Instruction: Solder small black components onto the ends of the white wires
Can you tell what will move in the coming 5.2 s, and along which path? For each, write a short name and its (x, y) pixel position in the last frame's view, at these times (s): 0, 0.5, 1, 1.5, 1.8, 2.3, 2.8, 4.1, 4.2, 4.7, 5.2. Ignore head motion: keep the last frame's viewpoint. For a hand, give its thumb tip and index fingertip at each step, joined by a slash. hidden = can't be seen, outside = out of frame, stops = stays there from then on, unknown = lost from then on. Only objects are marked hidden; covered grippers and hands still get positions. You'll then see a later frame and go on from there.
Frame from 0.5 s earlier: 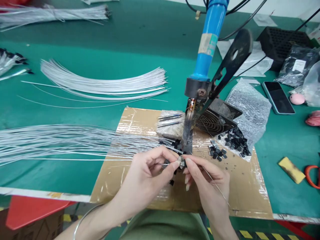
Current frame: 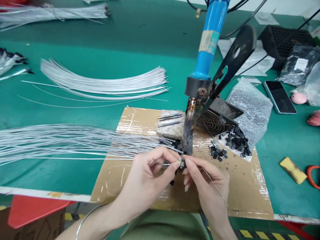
pair of white wires: (95, 159) (95, 156) (93, 153) (94, 151) (94, 152) (92, 151) (90, 151) stops
thin solder wire: (214, 185) (207, 181) (207, 186) (211, 181) (211, 181) (210, 181) (210, 181) (209, 182) (207, 182) (203, 187) (203, 191)
small black component: (182, 163) (183, 158) (183, 152) stops
left hand: (181, 162)/(181, 171) (179, 157)/(178, 164) (178, 153)/(178, 159) (178, 148)/(177, 153) (178, 148)/(177, 152) (177, 148)/(177, 152) (178, 148)/(178, 153) (177, 149)/(178, 155) (176, 150)/(177, 155) (175, 151)/(177, 157) (175, 151)/(176, 157)
right hand: (185, 159)/(182, 159) (203, 164)/(198, 149) (195, 165)/(195, 177) (196, 159)/(197, 172) (195, 160)/(196, 172) (194, 159)/(195, 171) (194, 160)/(196, 172) (194, 159)/(195, 171) (194, 159)/(195, 172) (190, 163)/(190, 171) (188, 163)/(189, 171)

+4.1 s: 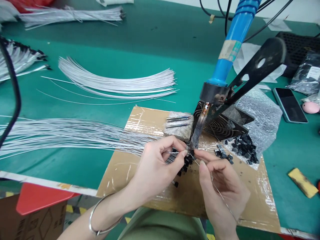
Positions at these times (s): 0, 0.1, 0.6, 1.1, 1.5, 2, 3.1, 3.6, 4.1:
thin solder wire: (216, 187) (215, 187) (210, 192) (210, 195) (210, 196) (211, 196) (212, 197) (243, 194) (267, 191)
left hand: (185, 152)/(185, 157) (184, 152)/(185, 157) (183, 153)/(184, 159) (183, 153)/(184, 160) (183, 153)/(185, 159) (183, 153)/(185, 159) (182, 155)/(184, 161) (157, 132)/(162, 138) (152, 95)/(150, 97)
right hand: (202, 163)/(202, 175) (201, 163)/(202, 176) (197, 166)/(197, 174) (195, 166)/(196, 174) stops

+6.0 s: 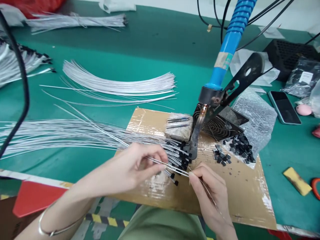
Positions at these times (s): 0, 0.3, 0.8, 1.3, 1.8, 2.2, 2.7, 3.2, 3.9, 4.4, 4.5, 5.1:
pair of white wires: (118, 140) (117, 146) (114, 146) (113, 146) (112, 147) (112, 148) (112, 145) (112, 147) (113, 154) (111, 156) stops
thin solder wire: (206, 190) (209, 192) (216, 191) (214, 187) (214, 187) (214, 185) (213, 181) (214, 183) (214, 187) (217, 192) (220, 190) (215, 188)
left hand: (168, 166)/(166, 169) (187, 170)/(180, 180) (188, 166)/(181, 174) (187, 166)/(184, 175) (186, 168)/(182, 177) (184, 168)/(182, 179) (184, 171)/(182, 183) (183, 167)/(182, 178) (184, 168)/(182, 176) (186, 166)/(184, 174) (185, 166)/(183, 173) (183, 166)/(184, 176)
right hand: (192, 173)/(192, 190) (195, 171)/(193, 187) (201, 168)/(190, 168) (193, 169)/(188, 168) (192, 170)/(188, 171) (192, 171)/(188, 174) (192, 174)/(189, 179) (193, 171)/(188, 174) (194, 170)/(189, 172) (196, 169)/(193, 167) (196, 169)/(192, 166) (193, 170)/(188, 171)

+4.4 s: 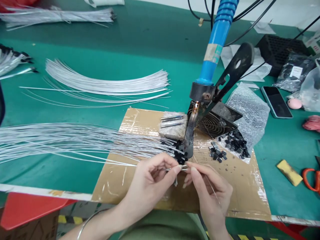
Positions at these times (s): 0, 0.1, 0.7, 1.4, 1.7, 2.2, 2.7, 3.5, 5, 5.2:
pair of white wires: (99, 161) (99, 161) (98, 162) (98, 159) (98, 161) (99, 163) (99, 162) (101, 160) (102, 152) (102, 150)
thin solder wire: (213, 190) (215, 187) (211, 185) (213, 181) (211, 183) (232, 190) (247, 195) (225, 185) (211, 184) (209, 183)
small black component: hidden hidden hidden hidden hidden hidden (222, 158) (196, 163) (187, 156) (186, 153)
left hand: (181, 166)/(179, 173) (180, 165)/(178, 173) (178, 166)/(179, 176) (181, 169)/(180, 177) (180, 167)/(179, 175) (175, 163)/(176, 167) (177, 164)/(180, 169) (176, 164)/(178, 170) (181, 154)/(180, 162) (180, 152)/(179, 158)
right hand: (191, 168)/(188, 166) (191, 167)/(187, 165) (187, 169)/(183, 171) (188, 168)/(184, 174) (188, 168)/(184, 171) (222, 163)/(211, 162) (225, 159)/(227, 159) (196, 163)/(196, 161) (204, 163)/(202, 175) (197, 162)/(199, 173)

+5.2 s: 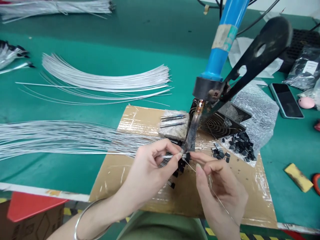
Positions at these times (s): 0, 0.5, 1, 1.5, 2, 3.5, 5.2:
right hand: (199, 166)/(202, 178) (199, 162)/(204, 176) (199, 161)/(203, 175) (198, 162)/(202, 175) (198, 162)/(202, 174) (198, 161)/(201, 175) (192, 163)/(196, 174)

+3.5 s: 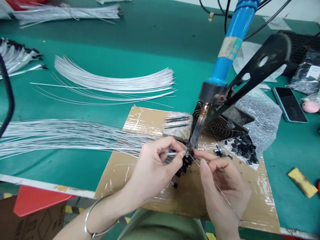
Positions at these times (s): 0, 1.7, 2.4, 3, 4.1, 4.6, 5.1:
few white wires: hidden hidden hidden hidden (108, 98) (96, 93) (85, 129)
thin solder wire: (218, 187) (211, 192) (212, 192) (211, 193) hidden hidden hidden
left hand: (182, 152)/(182, 158) (183, 154)/(183, 159) (182, 154)/(183, 160) (182, 154)/(184, 161) (152, 99)/(149, 99) (142, 87)/(136, 89) (133, 153)/(129, 161)
right hand: (201, 162)/(204, 175) (195, 163)/(199, 174) (195, 163)/(197, 172) (194, 162)/(197, 172) unknown

